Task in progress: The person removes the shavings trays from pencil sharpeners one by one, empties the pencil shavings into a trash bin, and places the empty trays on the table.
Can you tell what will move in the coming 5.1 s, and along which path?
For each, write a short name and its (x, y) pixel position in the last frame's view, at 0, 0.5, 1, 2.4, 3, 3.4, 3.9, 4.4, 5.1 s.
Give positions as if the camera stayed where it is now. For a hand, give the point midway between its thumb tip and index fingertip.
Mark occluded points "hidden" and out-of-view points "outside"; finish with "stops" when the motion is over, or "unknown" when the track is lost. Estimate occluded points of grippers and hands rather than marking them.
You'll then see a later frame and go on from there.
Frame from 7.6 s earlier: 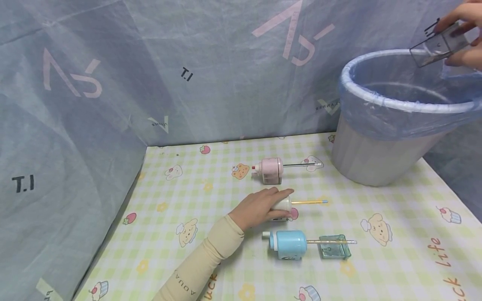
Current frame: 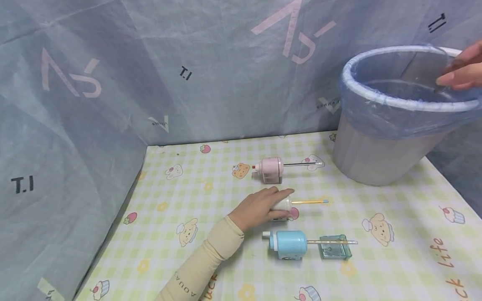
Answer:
clear gray shavings tray: hidden hidden (398, 124) (358, 176) (349, 186) (338, 199) (327, 203) (322, 206) (321, 211)

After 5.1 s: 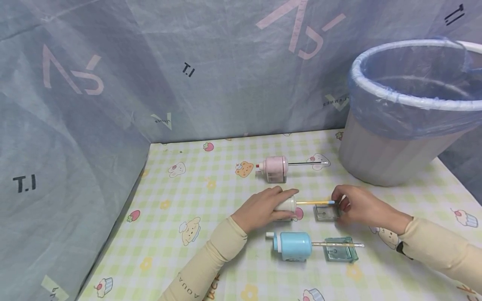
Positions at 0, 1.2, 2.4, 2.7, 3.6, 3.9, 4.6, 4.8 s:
left hand: (298, 205) (291, 181) (290, 166) (289, 167) (290, 169) (289, 169) (289, 165) (287, 165)
right hand: (337, 215) (348, 204) (349, 205) (350, 209) (352, 215) (349, 209) (345, 202) (343, 200)

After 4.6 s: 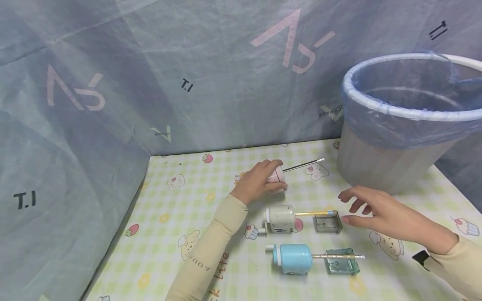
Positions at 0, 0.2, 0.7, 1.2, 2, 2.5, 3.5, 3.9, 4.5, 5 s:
pink pencil sharpener with black pencil: (274, 176) (273, 176) (275, 183) (282, 191) (293, 198) (295, 201) (294, 202) (293, 201) (292, 201) (290, 200)
clear pink shavings tray: hidden hidden hidden (294, 198) (304, 207) (307, 208) (308, 207) stops
left hand: (286, 175) (285, 175) (288, 181) (296, 188) (307, 197) (307, 201) (307, 203) (306, 203) stops
right hand: (343, 211) (340, 209) (331, 203) (315, 201) (305, 204) (302, 207) (304, 205) (305, 206) (309, 207) (312, 207)

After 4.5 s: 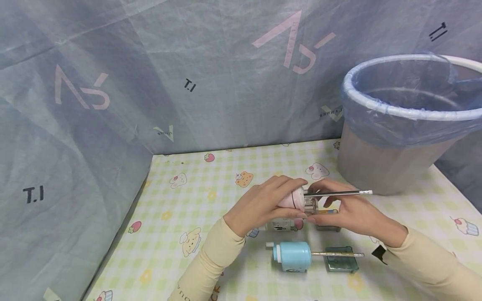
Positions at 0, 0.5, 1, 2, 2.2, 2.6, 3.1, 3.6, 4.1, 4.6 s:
pink pencil sharpener with black pencil: (291, 199) (290, 198) (290, 194) (281, 188) (279, 186) (276, 183) (274, 182) (276, 183) stops
clear pink shavings tray: (309, 205) (310, 204) (312, 200) (315, 196) (317, 196) (320, 198) (323, 199) (325, 201) (328, 202) (330, 203)
left hand: (305, 200) (304, 199) (304, 195) (295, 186) (293, 184) (289, 180) (287, 180) (289, 182) stops
right hand: (308, 205) (312, 205) (316, 202) (322, 201) (324, 202) (328, 203) (330, 204) (333, 205) (336, 206) (337, 207)

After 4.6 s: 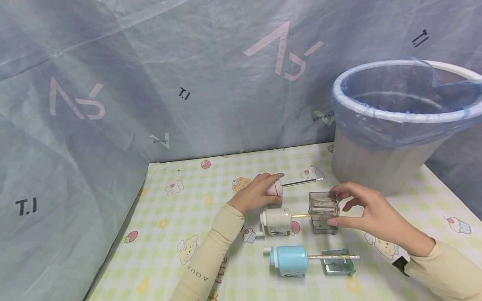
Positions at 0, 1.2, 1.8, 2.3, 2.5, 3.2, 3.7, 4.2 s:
clear pink shavings tray: (324, 206) (326, 206) (331, 205) (340, 197) (344, 192) (366, 167) (380, 156) (393, 137)
left hand: (284, 187) (285, 189) (285, 188) (275, 182) (267, 183) (248, 190) (242, 192) (239, 193)
right hand: (330, 210) (333, 210) (339, 209) (350, 201) (356, 195) (381, 169) (398, 155) (414, 136)

